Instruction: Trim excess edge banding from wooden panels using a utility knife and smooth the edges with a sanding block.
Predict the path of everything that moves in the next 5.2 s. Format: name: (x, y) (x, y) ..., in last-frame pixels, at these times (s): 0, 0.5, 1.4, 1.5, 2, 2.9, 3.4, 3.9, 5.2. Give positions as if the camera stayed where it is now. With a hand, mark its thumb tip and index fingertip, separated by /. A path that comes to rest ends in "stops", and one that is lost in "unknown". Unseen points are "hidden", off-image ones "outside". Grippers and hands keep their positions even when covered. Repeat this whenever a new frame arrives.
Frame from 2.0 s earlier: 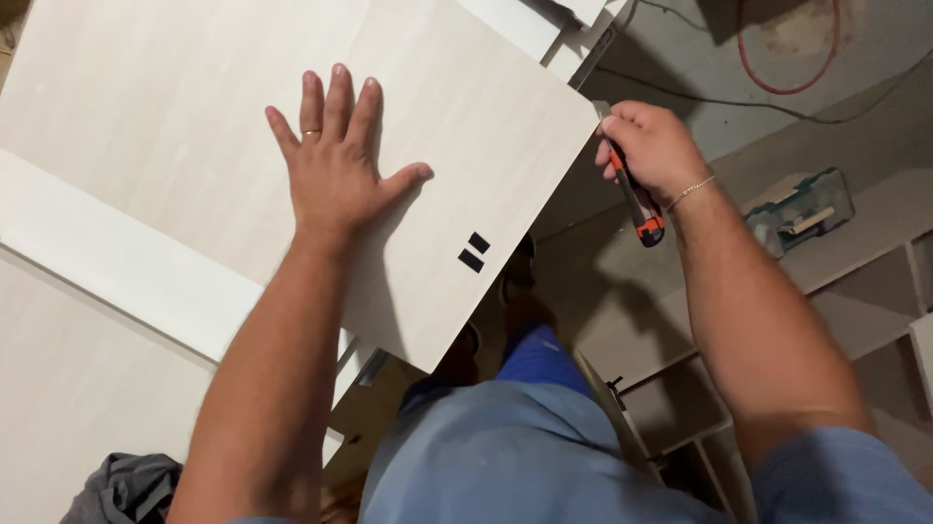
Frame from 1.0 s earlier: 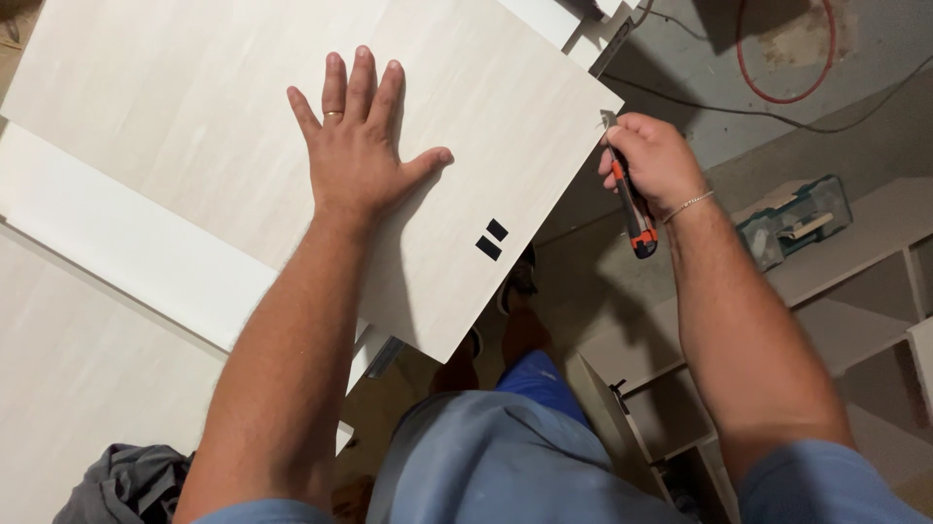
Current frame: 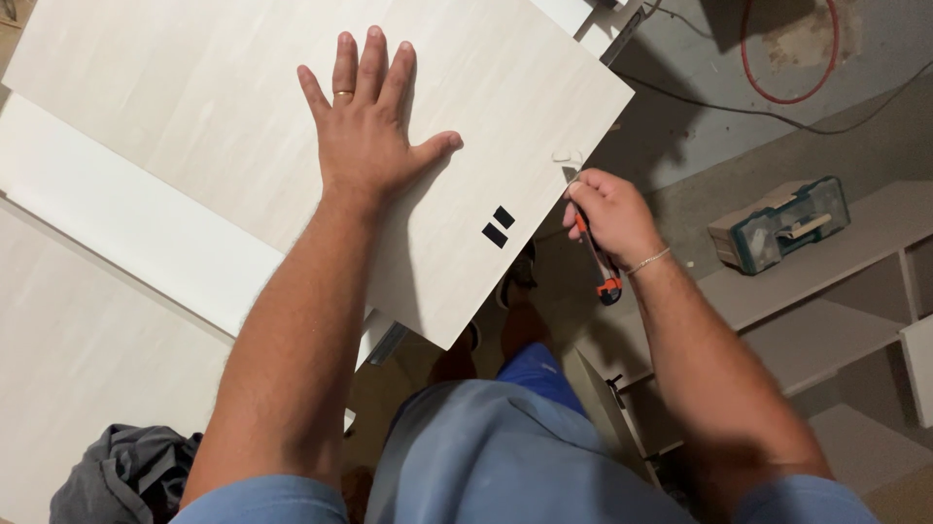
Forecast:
orange and black utility knife: (592, 245) (569, 278) (520, 351) (516, 353) (500, 386) (661, 169) (652, 119) (649, 116) (664, 155)
light wood panel with two black stickers: (321, 99) (325, 103) (358, 125) (359, 126) (368, 134) (329, 112) (336, 107) stops
thin curled strip of edge banding: (567, 162) (585, 179) (524, 211) (525, 205) (519, 227) (499, 231) stops
right hand: (573, 190)/(573, 208) (547, 223)/(547, 244) (498, 298)/(496, 317) (493, 305)/(491, 323) (470, 339)/(471, 358) (653, 114)/(635, 126) (643, 96)/(642, 119) (642, 92)/(645, 114) (639, 101)/(633, 122)

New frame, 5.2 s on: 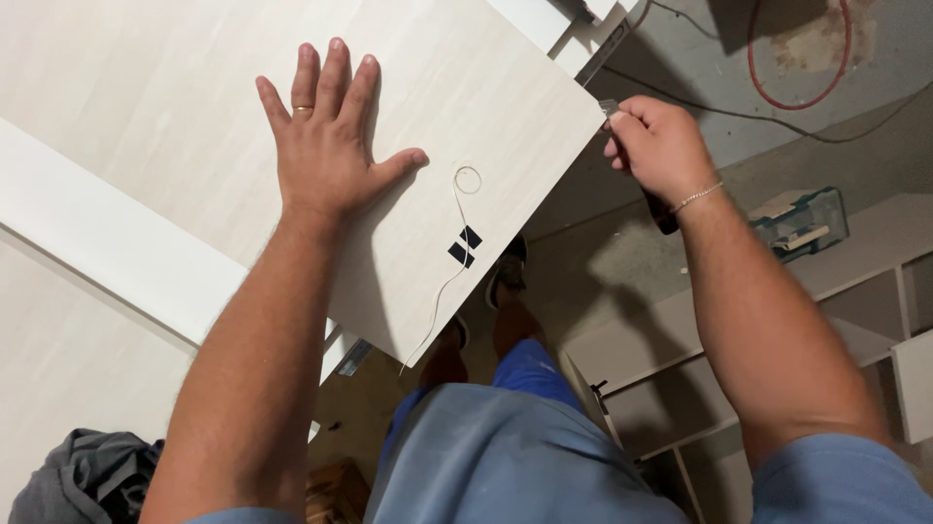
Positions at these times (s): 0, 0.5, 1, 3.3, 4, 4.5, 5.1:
orange and black utility knife: (641, 175) (636, 183) (579, 258) (445, 390) (471, 355) (463, 360) (529, 406)
light wood panel with two black stickers: (299, 124) (300, 121) (299, 121) (353, 154) (360, 163) (342, 158) (315, 150)
left hand: (427, 156)/(374, 57) (426, 155)/(373, 56) (426, 156)/(373, 56) (431, 147)/(384, 114) (389, 210)/(344, 171) unknown
right hand: (617, 118)/(611, 139) (610, 125)/(600, 141) (544, 208)/(541, 225) (429, 375)/(421, 375) (453, 339)/(451, 334) (443, 356)/(441, 351) (508, 351)/(501, 358)

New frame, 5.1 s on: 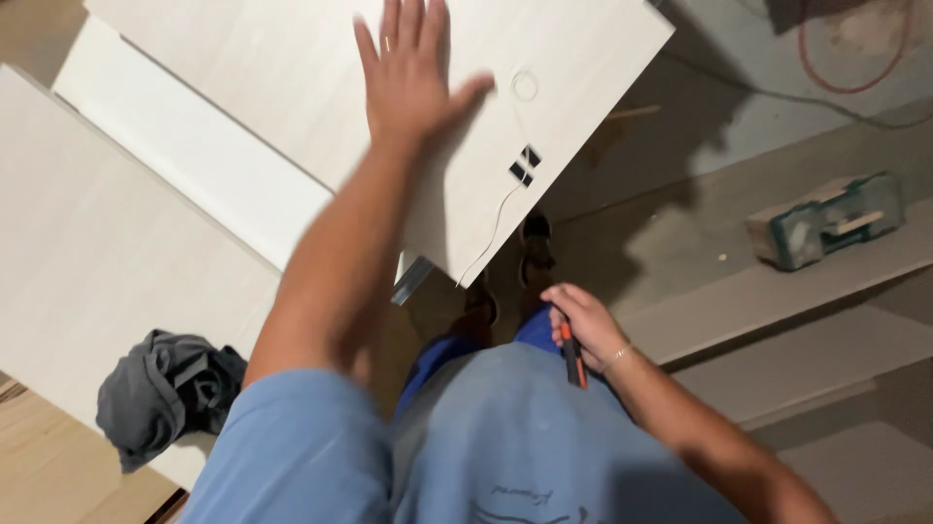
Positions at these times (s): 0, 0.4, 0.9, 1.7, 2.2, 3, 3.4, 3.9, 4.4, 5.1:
orange and black utility knife: (570, 346) (666, 214) outside outside stops
white sanding block with dark sandpaper: hidden outside outside outside outside (642, 205) (568, 275) (501, 336) (530, 304) (597, 99)
light wood panel with two black stickers: (386, 65) (372, 21) (385, 30) (412, 35) (390, 23) (420, 43) (417, 71) (417, 71) (417, 71) (412, 23)
left hand: (495, 71)/outside (487, 284)/(494, 249) (501, 258)/(473, 239) (465, 288)/(472, 288) (471, 278)/(469, 299) (429, 270)/(424, 287) (427, 274)/(436, 275) (490, 336)/(487, 308) (540, 296)/(542, 267) (453, 115)/(429, 23)
right hand: (552, 291)/(544, 300) (648, 198)/(657, 197) outside outside outside (651, 200)/(656, 159) (573, 266)/(581, 246) (507, 351)/(509, 308) (521, 313)/(550, 255) (595, 88)/(638, 53)

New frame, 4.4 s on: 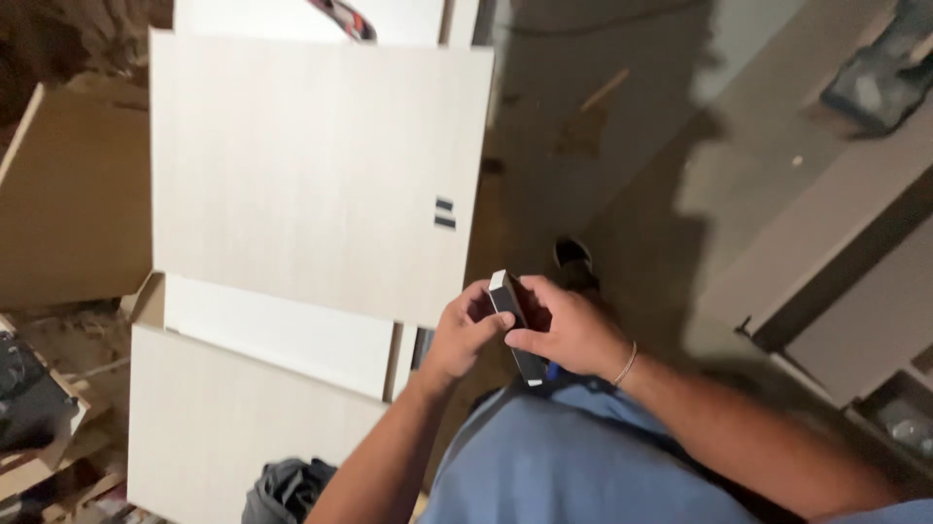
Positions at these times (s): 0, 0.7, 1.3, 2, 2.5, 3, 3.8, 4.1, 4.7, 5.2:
white sanding block with dark sandpaper: (518, 327) (488, 134) (484, 128) (463, 329) (459, 319) (460, 279) (487, 91) (460, 297) (465, 288) (485, 167)
light wood panel with two black stickers: (318, 172) (319, 172) (298, 179) (307, 169) (308, 180) (298, 174) (316, 184) (313, 173) (327, 169) (304, 174)
left hand: (515, 317)/(510, 291) (388, 211)/(341, 160) (386, 210)/(333, 154) (393, 207)/(338, 148) (391, 211)/(339, 150) (388, 211)/(336, 153) (391, 217)/(340, 156) (390, 212)/(339, 152) stops
right hand: (499, 341)/(512, 278) (474, 130)/(489, 86) (468, 126)/(479, 90) (453, 317)/(470, 284) (443, 304)/(457, 270) (447, 261)/(459, 230) (469, 85)/(488, 47) (449, 280)/(470, 243) (464, 273)/(480, 239) (470, 162)/(485, 122)

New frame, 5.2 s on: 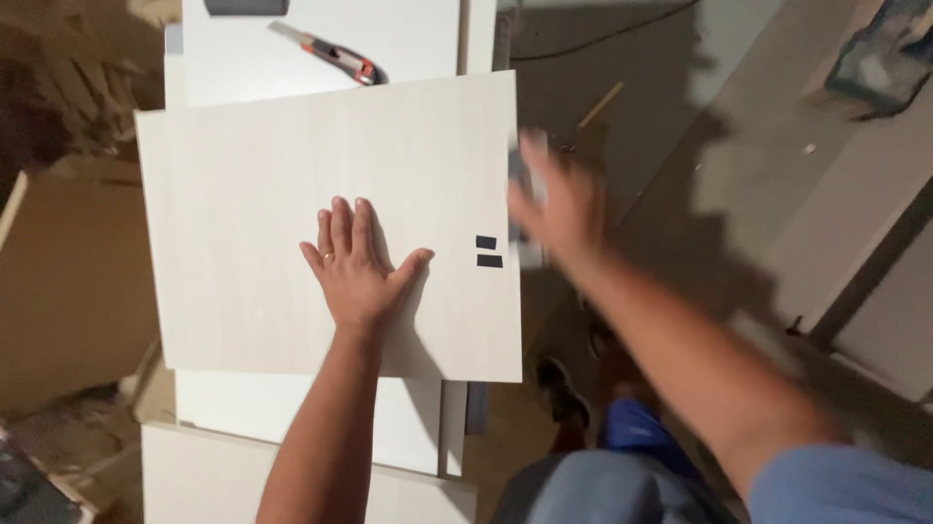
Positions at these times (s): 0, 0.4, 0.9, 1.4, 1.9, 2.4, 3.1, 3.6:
white sanding block with dark sandpaper: (528, 196) (518, 152) (534, 271) (533, 361) (524, 218) (525, 55) outside (413, 13)
light wood panel with two black stickers: (335, 233) (329, 243) (332, 236) (342, 235) (335, 239) (334, 240) (320, 213) (320, 213)
left hand: (429, 258)/(362, 207) (430, 260)/(366, 207) (434, 257)/(368, 204) (435, 258)/(367, 204) (433, 260)/(366, 207) (435, 264)/(370, 211) (640, 117)/(594, 53) (554, 280)/(479, 268)
right hand: (514, 194)/(526, 149) (495, 150)/(513, 109) (524, 263)/(536, 221) (519, 345)/(530, 304) (500, 211)/(519, 171) (505, 47)/outside outside (432, 45)/(419, 4)

